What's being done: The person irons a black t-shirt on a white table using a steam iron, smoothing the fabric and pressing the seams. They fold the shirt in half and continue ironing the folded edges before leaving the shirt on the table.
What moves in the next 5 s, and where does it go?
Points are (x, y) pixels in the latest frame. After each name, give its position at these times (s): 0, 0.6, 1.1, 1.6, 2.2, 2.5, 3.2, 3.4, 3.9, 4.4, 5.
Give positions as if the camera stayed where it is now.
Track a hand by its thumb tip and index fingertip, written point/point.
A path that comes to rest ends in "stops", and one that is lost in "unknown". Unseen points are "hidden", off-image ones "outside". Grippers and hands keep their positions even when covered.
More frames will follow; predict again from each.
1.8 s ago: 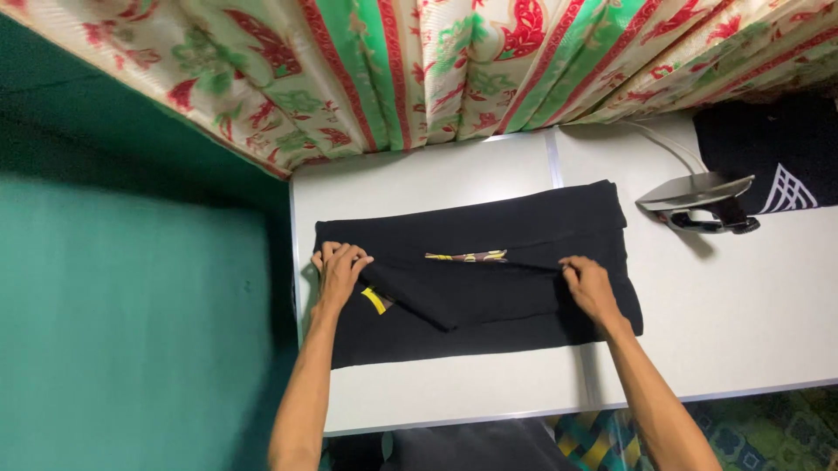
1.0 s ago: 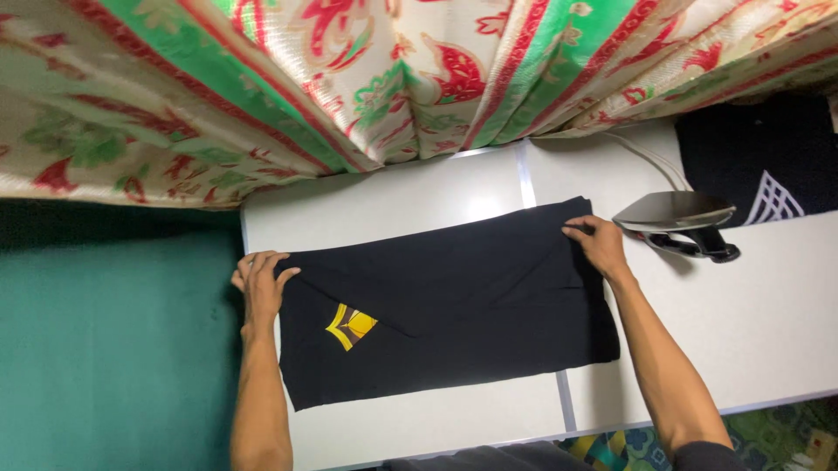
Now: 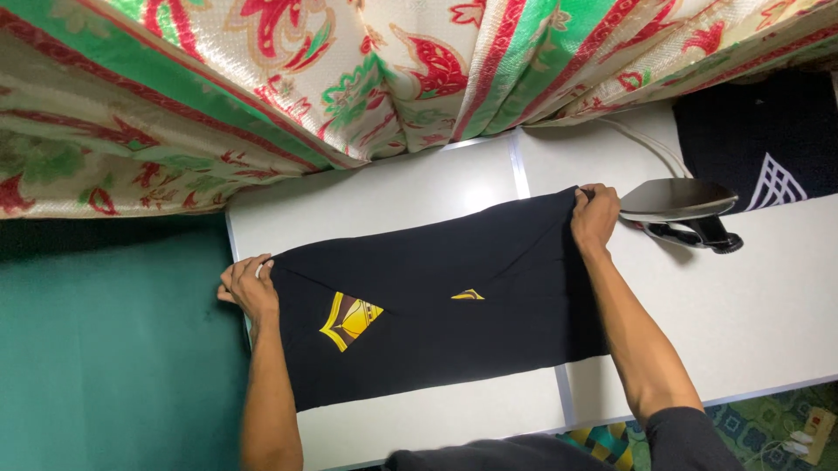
left hand: (270, 260)/(269, 258) (299, 266)/(291, 263) (311, 289)/(313, 283) (305, 293)/(305, 293) (281, 270)/(279, 267) (278, 267)/(275, 265) (266, 269)/(261, 266) (296, 274)/(300, 272) (338, 305)/(341, 303) (335, 307)/(335, 304) (325, 306)/(325, 292)
right hand: (579, 190)/(584, 191) (563, 206)/(583, 186) (420, 312)/(421, 300) (377, 322)/(389, 321) (456, 256)/(460, 247) (559, 214)/(569, 198) (580, 190)/(587, 191) (534, 210)/(536, 205) (459, 299)/(458, 287) (391, 346)/(405, 326) (398, 338)/(400, 330)

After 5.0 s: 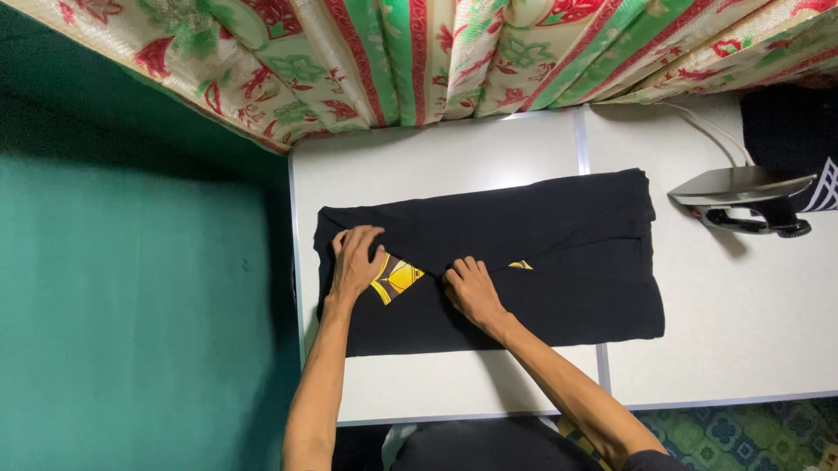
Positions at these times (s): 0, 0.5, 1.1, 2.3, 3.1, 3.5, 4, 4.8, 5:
left hand: (382, 246)/(383, 232) (333, 212)/(332, 210) (324, 205)/(323, 207) (485, 244)/(486, 228) (521, 269)/(501, 219) (509, 254)/(501, 220) (471, 222)/(459, 191) (401, 231)/(380, 207) (384, 231)/(364, 205)
right hand: (447, 288)/(452, 280) (440, 293)/(449, 281) (441, 281)/(447, 278) (648, 230)/(663, 231) (655, 220)/(664, 209) (620, 193)/(631, 168) (602, 220)/(614, 188) (602, 204)/(615, 174) (567, 207)/(585, 178)

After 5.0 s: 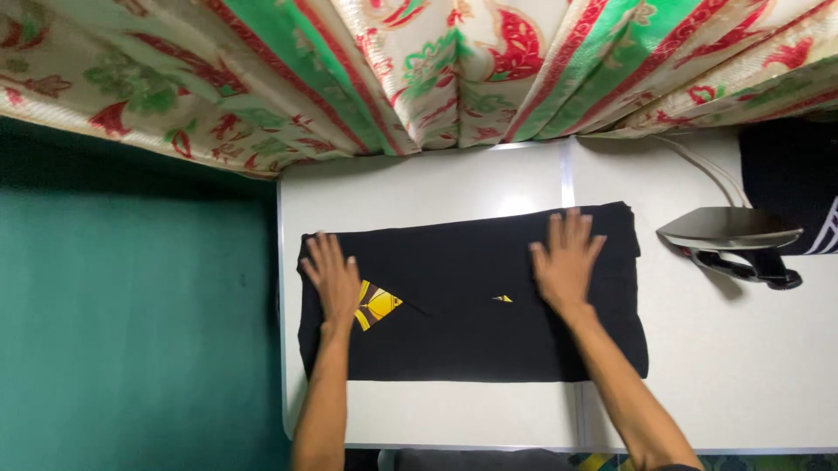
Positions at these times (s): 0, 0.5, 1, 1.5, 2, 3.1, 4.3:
left hand: (352, 259)/(333, 234) (341, 262)/(318, 235) (348, 262)/(313, 225) (333, 254)/(305, 227) (326, 252)/(317, 229) (366, 264)/(363, 243) (449, 308)/(449, 307)
right hand: (534, 245)/(552, 217) (428, 275)/(431, 243) (350, 259)/(345, 237) (475, 250)/(501, 226) (391, 240)/(404, 216) (454, 301)/(475, 274) (631, 276)/(631, 280)

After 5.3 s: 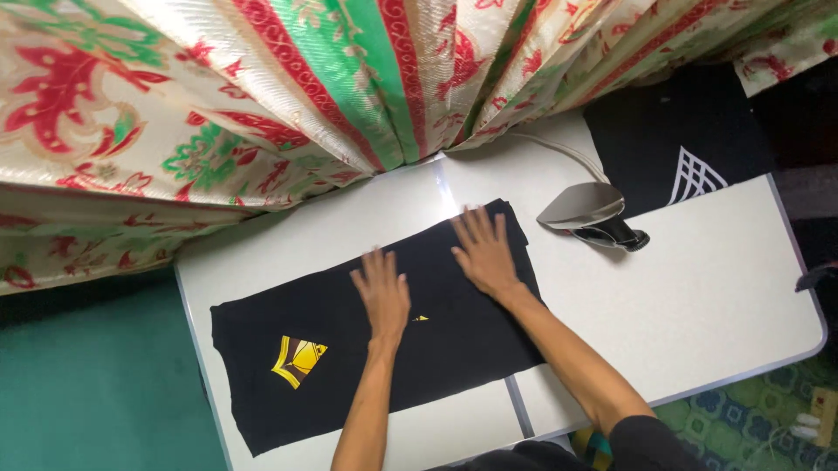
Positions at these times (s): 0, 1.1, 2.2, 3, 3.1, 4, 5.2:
left hand: (402, 274)/(390, 252) (310, 308)/(283, 289) (368, 328)/(346, 305) (418, 285)/(415, 260) (442, 280)/(429, 252) (342, 296)/(318, 271) (221, 346)/(198, 322)
right hand: (452, 247)/(452, 217) (462, 239)/(467, 204) (521, 263)/(515, 261) (444, 270)/(444, 248) (435, 264)/(436, 240) (447, 242)/(452, 211) (263, 326)/(241, 306)

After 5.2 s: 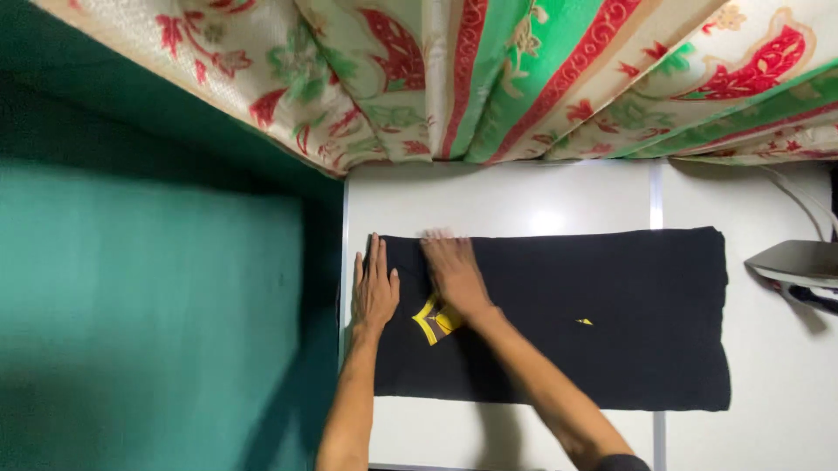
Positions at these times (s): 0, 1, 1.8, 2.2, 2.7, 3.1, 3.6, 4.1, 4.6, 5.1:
black t-shirt with yellow print: (553, 319) (553, 319) (553, 319) (553, 319) (553, 319) (553, 319) (561, 320) (571, 319) (582, 318) (582, 318)
left hand: (394, 270)/(384, 239) (396, 266)/(389, 234) (456, 279)/(455, 249) (473, 284)/(468, 245) (529, 322)/(513, 266) (579, 292)/(577, 262) (603, 292)/(601, 259) (626, 305)/(606, 258) (622, 289)/(612, 257) (540, 267)/(522, 242)
right hand: (432, 267)/(422, 239) (417, 264)/(416, 234) (473, 295)/(483, 259) (536, 312)/(583, 266) (598, 267)/(623, 237) (600, 292)/(614, 259) (717, 304)/(720, 288) (752, 300)/(744, 299) (706, 293)/(700, 275) (707, 269)/(727, 242)

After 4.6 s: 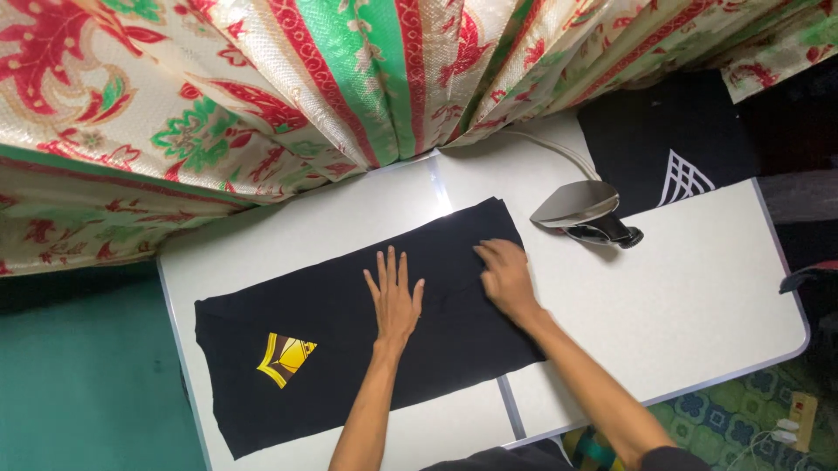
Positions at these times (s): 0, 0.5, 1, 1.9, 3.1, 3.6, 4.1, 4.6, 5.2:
left hand: (423, 280)/(405, 254) (342, 287)/(318, 269) (426, 266)/(410, 238) (370, 278)/(348, 255) (298, 296)/(265, 287) (428, 255)/(411, 226) (355, 262)/(332, 251) (364, 261)/(344, 238) (460, 257)/(456, 227)
right hand: (485, 262)/(478, 247) (487, 237)/(497, 207) (450, 245)/(452, 213) (464, 236)/(473, 203) stops

